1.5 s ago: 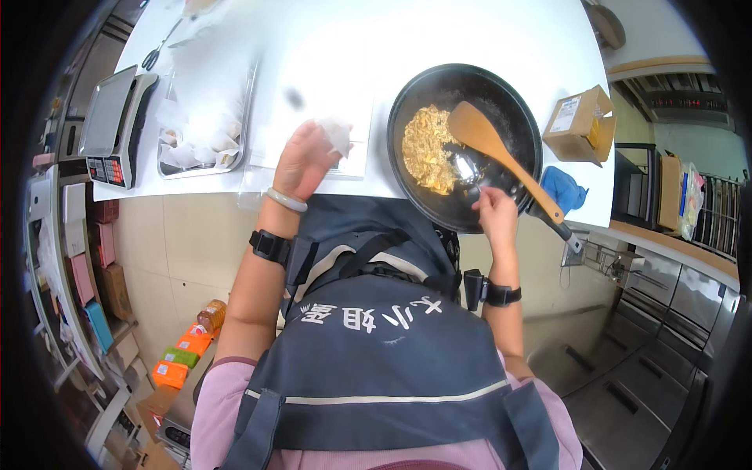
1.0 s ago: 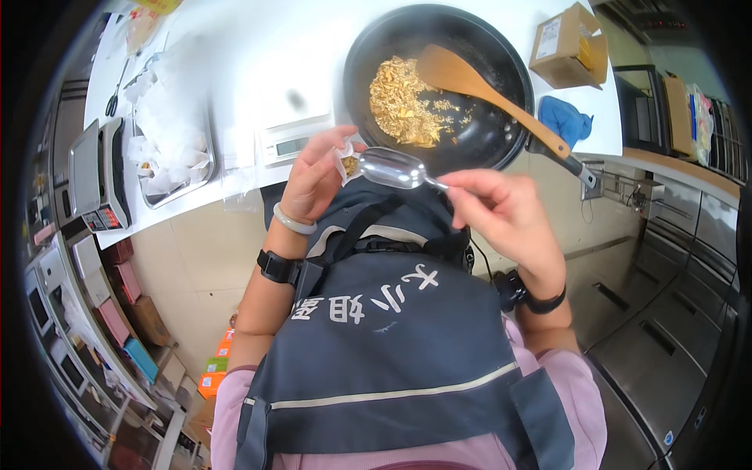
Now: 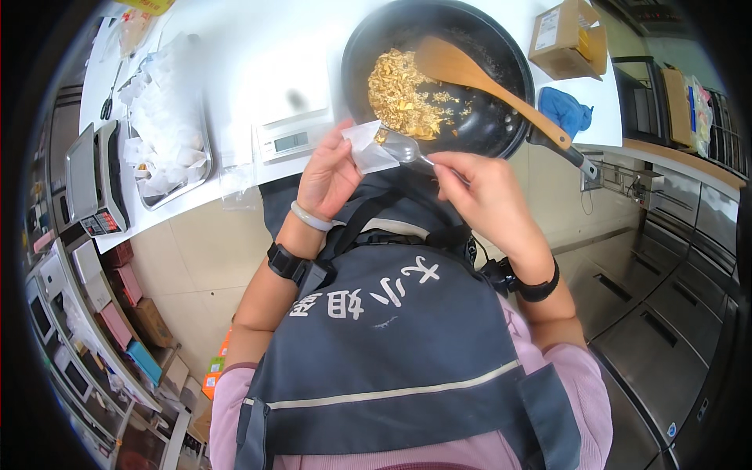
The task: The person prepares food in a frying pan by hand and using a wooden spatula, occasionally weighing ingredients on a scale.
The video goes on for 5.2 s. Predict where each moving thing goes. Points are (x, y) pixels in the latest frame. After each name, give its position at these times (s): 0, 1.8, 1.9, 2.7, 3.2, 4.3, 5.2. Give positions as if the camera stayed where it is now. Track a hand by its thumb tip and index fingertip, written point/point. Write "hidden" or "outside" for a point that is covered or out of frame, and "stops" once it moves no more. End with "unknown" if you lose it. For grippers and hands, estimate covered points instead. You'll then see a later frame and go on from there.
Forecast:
small metal scoop: (401, 148) (388, 140) (387, 140) (447, 115) (442, 122) (439, 120) (431, 124)
white filter sachet: (369, 148) (355, 142) (353, 142) (302, 130) (207, 155) (165, 182) hidden
left hand: (347, 140)/(354, 114) (331, 121)/(357, 114) (328, 120)/(354, 114) (283, 126)/(277, 113) (191, 163)/(191, 148) (174, 181)/(168, 172) (257, 138)/(231, 120)
right hand: (441, 170)/(435, 159) (442, 160)/(428, 152) (443, 160)/(429, 152) (470, 126)/(467, 124) (464, 133)/(467, 133) (461, 132)/(465, 133) (451, 141)/(459, 131)

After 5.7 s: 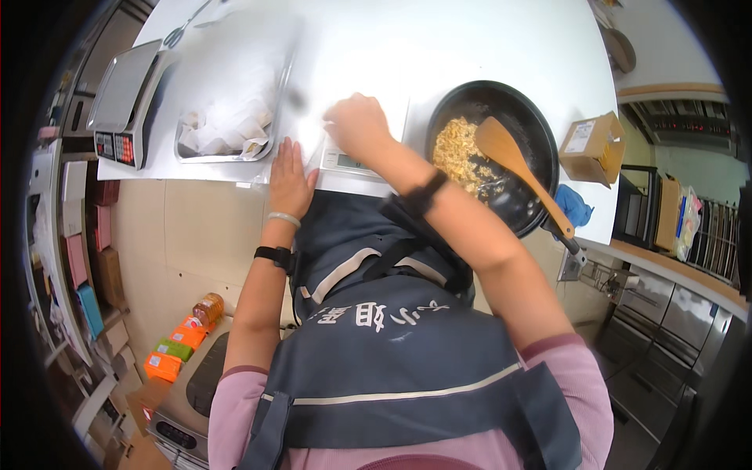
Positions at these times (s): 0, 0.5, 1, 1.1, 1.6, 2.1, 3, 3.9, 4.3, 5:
white filter sachet: hidden (312, 132) (334, 111) (351, 124) (420, 156) (411, 151) (413, 158) (409, 156) (407, 159) (416, 163)
left hand: (313, 166)/(295, 140) (319, 166)/(299, 138) (312, 144)/(303, 128) (320, 131)/(323, 119) (403, 154)/(394, 167) (413, 161)/(411, 159) (413, 165)/(409, 164) (410, 172)/(411, 168) (410, 173)/(410, 170) (403, 147)/(392, 135)
right hand: (329, 127)/(332, 122) (317, 125)/(326, 114) (351, 99)/(355, 105) (377, 111)/(382, 113) (425, 178)/(437, 164) (423, 168)/(428, 151) (419, 174)/(427, 152) (420, 175)/(422, 156) (420, 176)/(420, 157) (430, 165)/(425, 156)

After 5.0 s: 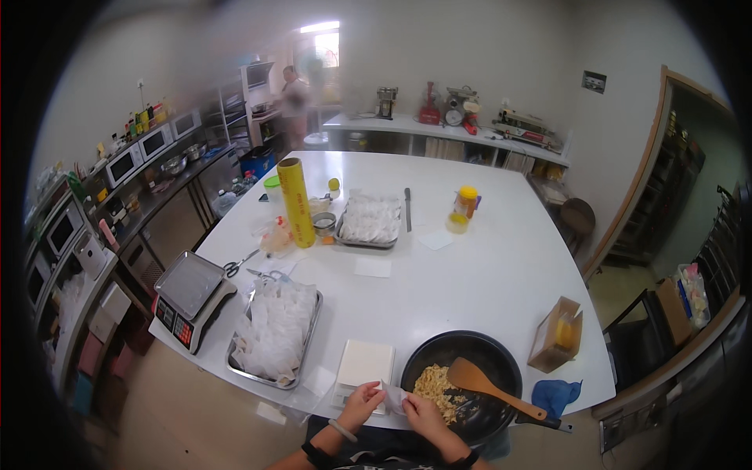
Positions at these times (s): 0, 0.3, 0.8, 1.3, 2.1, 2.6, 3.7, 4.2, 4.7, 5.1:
small metal scoop: hidden hidden hidden hidden hidden hidden (468, 402) (453, 393) (464, 417) (444, 404)
white filter sachet: (395, 398) (391, 400) (399, 406) (415, 409) (400, 413) (421, 420) (406, 411) (394, 405) stops
left hand: (384, 389)/(378, 382) (378, 389)/(380, 388) (386, 393)/(386, 392) (414, 422)/(419, 406) (378, 387)/(377, 391) (416, 423)/(425, 404) (402, 408)/(406, 404) (387, 400)/(386, 396) (383, 401)/(383, 397) (379, 402)/(379, 399)
right hand: (403, 399)/(400, 393) (405, 397)/(403, 398) (411, 409)/(407, 409) (414, 409)/(408, 401) (408, 412)/(402, 407) (415, 417)/(407, 413) (424, 411)/(420, 408) (468, 405)/(467, 401) (482, 418)/(484, 421) (451, 402)/(450, 406)

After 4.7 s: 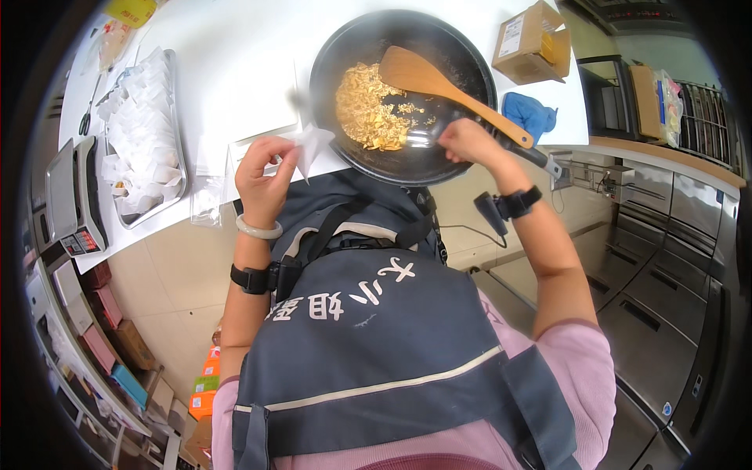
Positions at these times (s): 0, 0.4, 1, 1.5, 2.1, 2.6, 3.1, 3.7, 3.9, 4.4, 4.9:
small metal scoop: (419, 137) (388, 122) (410, 117) (422, 122) (421, 125) (401, 87) (396, 101) (405, 114) (419, 121) (396, 112) (409, 109)
white filter sachet: (308, 149) (304, 150) (359, 122) (393, 130) (400, 127) (338, 111) (324, 116) (265, 118) (269, 113) (254, 109) (255, 109)
left hand: (294, 148)/(292, 143) (289, 152)/(286, 149) (344, 120)/(343, 116) (382, 128)/(381, 123) (391, 129)/(390, 125) (322, 127)/(319, 121) (305, 128)/(304, 121) (248, 103)/(245, 101) (252, 110)/(245, 105) (212, 132)/(211, 126) (238, 101)/(236, 83)
right hand: (444, 138)/(447, 142) (397, 118)/(396, 123) (440, 117)/(433, 121) (446, 119)/(447, 124) (450, 134)/(451, 131) (420, 91)/(421, 94) (416, 103)/(415, 108) (420, 124)/(417, 127) (434, 127)/(434, 131) (417, 122)/(412, 125) (429, 120)/(424, 122)

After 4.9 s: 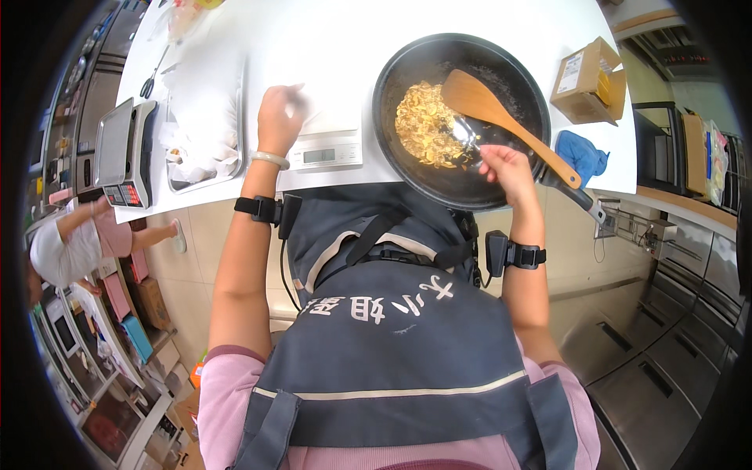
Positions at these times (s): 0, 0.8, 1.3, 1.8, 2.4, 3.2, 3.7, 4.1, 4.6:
small metal scoop: (464, 133) (469, 134) (477, 134) (469, 136) (469, 135) (480, 133) (464, 134) (458, 154) hidden
white filter sachet: (317, 109) (336, 103) (413, 121) (427, 136) (437, 136) (332, 117) (204, 169) hidden hidden
left hand: (302, 98)/(303, 81) (328, 94)/(326, 91) (395, 115)/(396, 111) (417, 129)/(417, 124) (427, 130)/(427, 125) (311, 125)/(309, 119) (199, 179)/(198, 180) (214, 178)/(201, 177) (287, 169)/(275, 155)
right hand: (483, 147)/(477, 148) (487, 147)/(484, 149) (499, 149)/(493, 150) (497, 154)/(498, 149) (502, 155)/(502, 149) (498, 149)/(494, 149) (480, 148)/(479, 149) (475, 167)/(480, 168) (332, 121)/(337, 115)

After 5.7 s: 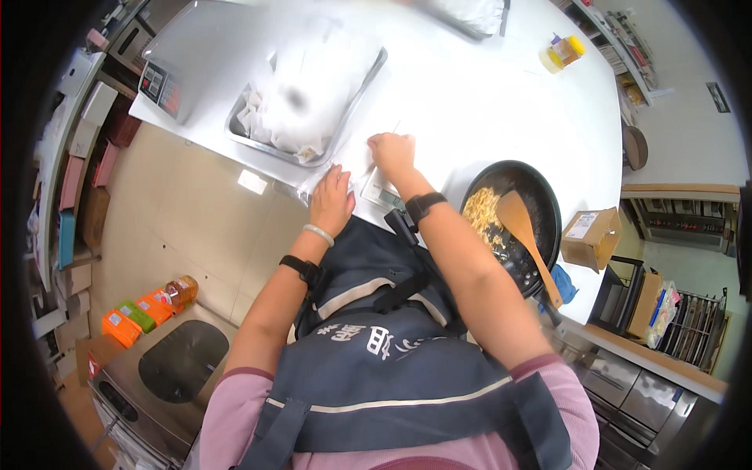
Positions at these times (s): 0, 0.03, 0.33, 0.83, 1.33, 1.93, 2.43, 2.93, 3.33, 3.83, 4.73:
white filter sachet: hidden hidden (353, 152) (386, 152) (412, 170) (411, 166) (435, 168) (420, 218) (430, 212) (439, 227) (441, 231)
left hand: (348, 191)/(346, 169) (348, 192)/(346, 169) (347, 190)/(346, 167) (361, 150)/(366, 148) (390, 168)/(390, 172) (391, 164)/(391, 170) (351, 155)/(351, 161) (431, 189)/(432, 180) (417, 185)/(417, 184) (448, 227)/(440, 213) (441, 222)/(436, 222)
right hand: (366, 145)/(369, 144) (366, 144)/(369, 144) (367, 143)/(368, 144) (410, 143)/(406, 153) (436, 170)/(436, 160) (437, 166)/(437, 154) (460, 172)/(458, 171) (438, 211)/(426, 213) (458, 214)/(444, 215) (452, 235)/(453, 233) (449, 232)/(451, 230)

